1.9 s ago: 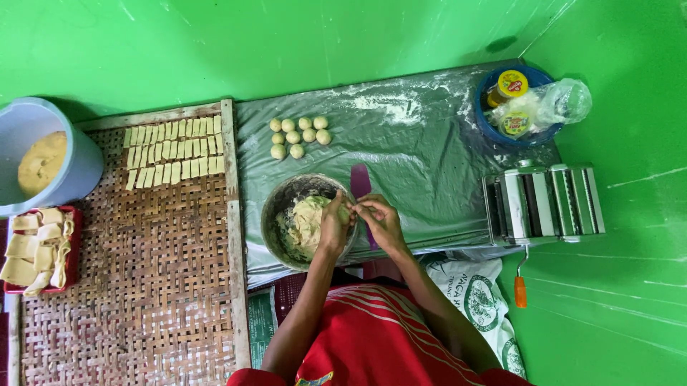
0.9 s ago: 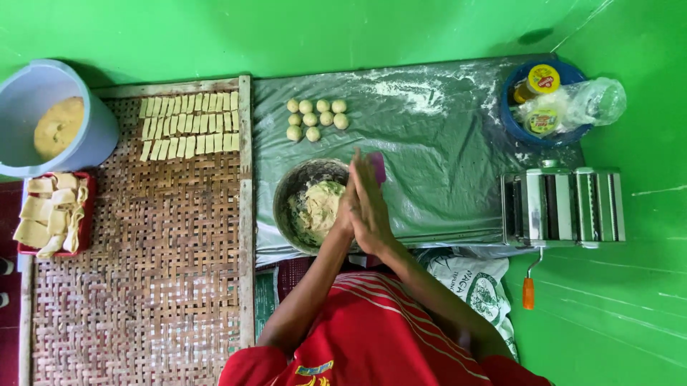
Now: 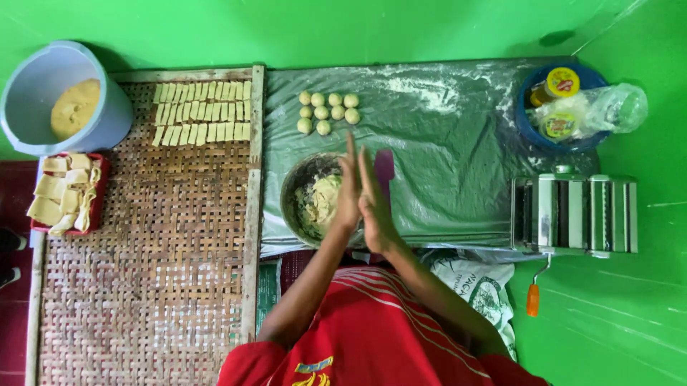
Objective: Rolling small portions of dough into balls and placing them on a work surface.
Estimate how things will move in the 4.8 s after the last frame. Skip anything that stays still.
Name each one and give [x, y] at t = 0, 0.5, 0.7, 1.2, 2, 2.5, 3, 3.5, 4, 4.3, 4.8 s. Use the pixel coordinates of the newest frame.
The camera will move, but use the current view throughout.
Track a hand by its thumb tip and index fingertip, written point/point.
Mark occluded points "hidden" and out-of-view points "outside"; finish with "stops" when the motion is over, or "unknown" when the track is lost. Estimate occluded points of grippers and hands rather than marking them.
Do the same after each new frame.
small dough ball: hidden hidden hidden [395, 202] [367, 209] [368, 206] [369, 202] [369, 199] [346, 186] [344, 179] [344, 133]
left hand: [341, 158]/[349, 125] [350, 161]/[353, 130] [376, 196]/[374, 143] [385, 206]/[370, 158] [347, 205]/[341, 150] [371, 226]/[361, 154] [375, 221]/[360, 155] [360, 185]/[370, 164] [339, 169]/[346, 161] [324, 166]/[341, 160] [311, 164]/[330, 157]
right hand: [362, 190]/[360, 153] [375, 183]/[369, 145] [404, 151]/[393, 126] [432, 158]/[422, 109] [373, 178]/[366, 147] [384, 174]/[376, 138] [400, 153]/[375, 132] [371, 170]/[361, 146] [352, 187]/[352, 168] [337, 187]/[341, 167] [338, 143]/[346, 129]

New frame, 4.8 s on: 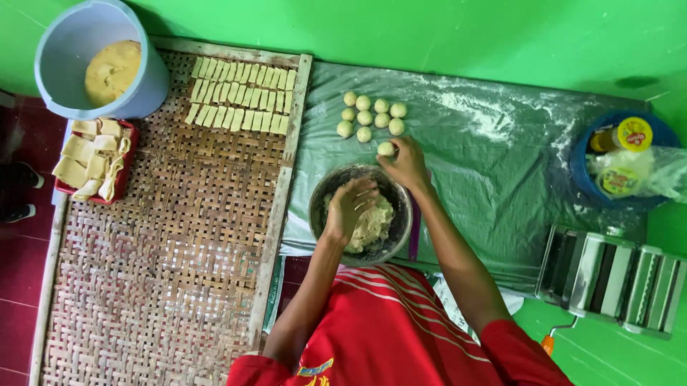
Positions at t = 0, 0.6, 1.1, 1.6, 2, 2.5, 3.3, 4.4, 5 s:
small dough ball: [385, 149] [374, 136] [386, 136] stops
left hand: [350, 182]/[369, 176] [347, 179]/[363, 175] [355, 184]/[362, 179] [369, 231]/[369, 193] [373, 231]/[379, 190] [378, 216]/[370, 191] [379, 217]/[364, 189] [383, 241]/[360, 191] [374, 221]/[364, 199]
right hand: [377, 158]/[389, 145] [377, 143]/[374, 127] [387, 166]/[388, 156] [378, 226]/[385, 199] [371, 222]/[381, 201] [381, 214]/[384, 202] [389, 229]/[385, 219] [413, 208]/[404, 205] [389, 217]/[391, 209]

